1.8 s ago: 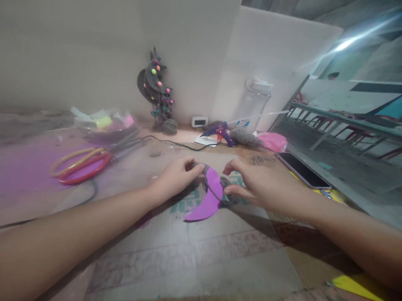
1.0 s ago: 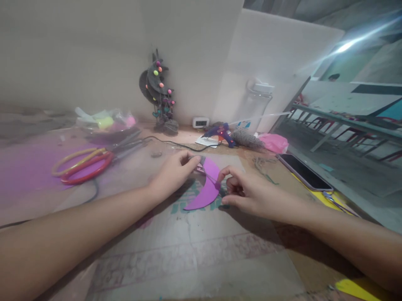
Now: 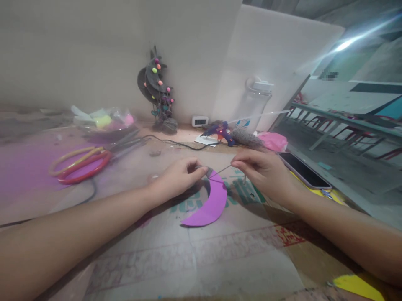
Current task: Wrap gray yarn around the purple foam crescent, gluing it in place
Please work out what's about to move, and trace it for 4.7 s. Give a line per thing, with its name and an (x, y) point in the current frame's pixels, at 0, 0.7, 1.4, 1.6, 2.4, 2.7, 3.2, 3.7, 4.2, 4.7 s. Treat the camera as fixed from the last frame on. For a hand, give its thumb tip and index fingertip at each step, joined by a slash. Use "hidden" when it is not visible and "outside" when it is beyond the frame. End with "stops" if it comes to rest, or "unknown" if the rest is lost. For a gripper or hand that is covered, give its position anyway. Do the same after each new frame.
purple foam crescent: (217, 200) (217, 205) (217, 209) (218, 211) (224, 219) (224, 222) (226, 222) (226, 222) (221, 201) (221, 192)
gray yarn strand: (222, 170) (222, 172) (221, 173) (221, 174) (223, 178) (223, 178) (223, 179) (223, 178) (219, 169) (219, 161)
left hand: (209, 169)/(204, 178) (210, 173)/(204, 180) (212, 177)/(206, 187) (212, 178)/(206, 189) (215, 183)/(207, 191) (216, 185)/(209, 194) (215, 185)/(208, 193) (215, 185)/(208, 194) (210, 169)/(203, 179) (210, 164)/(211, 161)
right hand: (233, 162)/(232, 168) (230, 163)/(230, 168) (226, 165)/(226, 169) (226, 167)/(225, 170) (224, 169)/(223, 172) (225, 168)/(224, 172) (224, 169)/(223, 174) (224, 168)/(224, 173) (241, 151)/(239, 154) (220, 174)/(229, 187)

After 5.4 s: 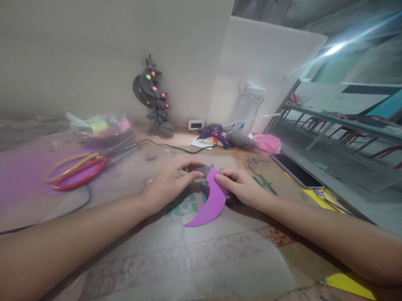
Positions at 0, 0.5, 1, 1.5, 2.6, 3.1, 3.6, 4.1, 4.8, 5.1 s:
purple foam crescent: (217, 197) (217, 199) (217, 202) (217, 204) (219, 213) (220, 214) stops
gray yarn strand: (212, 166) (212, 167) (214, 172) (217, 170) (212, 177) (213, 177) (215, 179) (212, 178) (218, 185) (218, 184)
left hand: (203, 173)/(205, 167) (204, 167)/(203, 174) (205, 173)/(200, 181) (205, 175)/(201, 183) (207, 182)/(201, 192) (208, 183)/(202, 192) stops
right hand: (214, 177)/(224, 190) (214, 178)/(224, 191) (223, 168)/(220, 160) (217, 174)/(210, 166) (215, 177)/(221, 183) (215, 176)/(222, 183) (220, 168)/(215, 175) (214, 182)/(218, 189) (203, 170)/(197, 166) (196, 165)/(193, 166)

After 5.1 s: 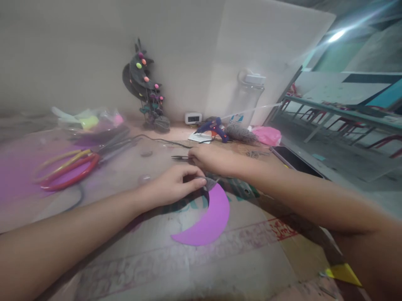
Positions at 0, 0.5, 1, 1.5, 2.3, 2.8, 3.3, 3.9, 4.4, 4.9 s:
gray yarn strand: (216, 180) (212, 172) stops
small thread snips: (186, 158) (231, 162) (229, 170) (224, 177) (224, 179) (224, 180) (225, 178) (231, 163) (222, 180) (220, 182)
right hand: (194, 160)/(190, 162) (235, 159)/(233, 168) (234, 169)/(220, 165) (229, 174)/(216, 170) (227, 178)/(214, 176) (225, 178)/(213, 177) (227, 177)/(215, 175) (233, 165)/(222, 156) (230, 180)/(218, 172) (229, 179)/(217, 172)

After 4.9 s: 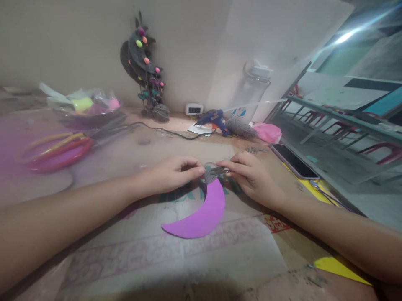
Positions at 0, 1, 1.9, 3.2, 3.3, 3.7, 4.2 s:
purple foam crescent: (214, 207) (213, 207) (214, 208) (216, 219) (216, 219) (216, 218) (219, 221)
small thread snips: (222, 171) (223, 172) (222, 174) (219, 182) stops
left hand: (207, 171)/(200, 182) (206, 171)/(199, 182) (207, 172)/(200, 183) (206, 178)/(196, 191) (208, 179)/(196, 192) (210, 181)/(197, 187) (209, 177)/(196, 186)
right hand: (228, 172)/(217, 165) (227, 173)/(216, 166) (227, 174)/(215, 167) (227, 181)/(215, 175) (228, 183)/(214, 175) (231, 190)/(216, 177) (229, 181)/(216, 172)

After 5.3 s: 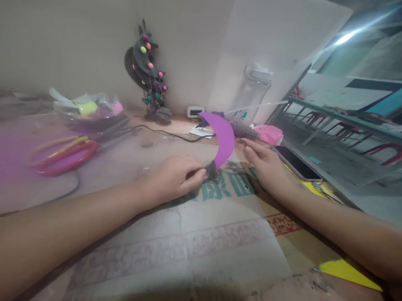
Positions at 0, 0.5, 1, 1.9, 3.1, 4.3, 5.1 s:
small thread snips: (242, 145) (228, 172) (221, 173) (226, 172) (232, 171) stops
left hand: (203, 173)/(194, 185) (203, 177)/(193, 184) (205, 179)/(195, 184) (205, 178)/(194, 186) (206, 179)/(195, 188) (207, 180)/(194, 189) (204, 168)/(203, 179)
right hand: (245, 148)/(238, 141) (235, 174)/(221, 164) (229, 175)/(220, 167) (231, 175)/(220, 166) (234, 172)/(225, 167) (233, 172)/(224, 171) (234, 172)/(227, 168)

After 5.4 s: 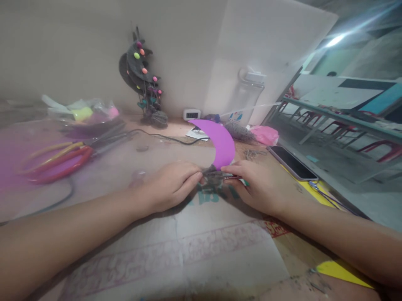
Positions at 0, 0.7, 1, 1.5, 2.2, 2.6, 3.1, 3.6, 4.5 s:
purple foam crescent: (223, 140) (220, 146) (225, 143) (226, 146) (226, 147) (222, 189) (208, 197) (208, 190) (209, 164)
gray yarn strand: (212, 177) (212, 181) (213, 177) (211, 178) (211, 178) (210, 172) (213, 166) (206, 158) (197, 161)
small thread snips: (227, 176) (226, 178) (233, 174) (245, 165) (243, 164) (241, 200) (236, 160) (200, 154) (200, 154)
left hand: (200, 176)/(197, 187) (204, 180)/(203, 194) (202, 177)/(202, 189) (202, 180)/(196, 195) (206, 178)/(199, 193) (204, 169)/(198, 182) (198, 161)/(195, 176) (195, 157)/(196, 167) (193, 154)/(188, 165)
right hand: (227, 177)/(221, 172) (227, 178)/(222, 175) (231, 176)/(224, 171) (231, 162)/(237, 172) (229, 163)/(237, 174) (234, 184)/(225, 185) (233, 165)/(226, 156) (208, 144)/(203, 141) (217, 175)/(217, 179)

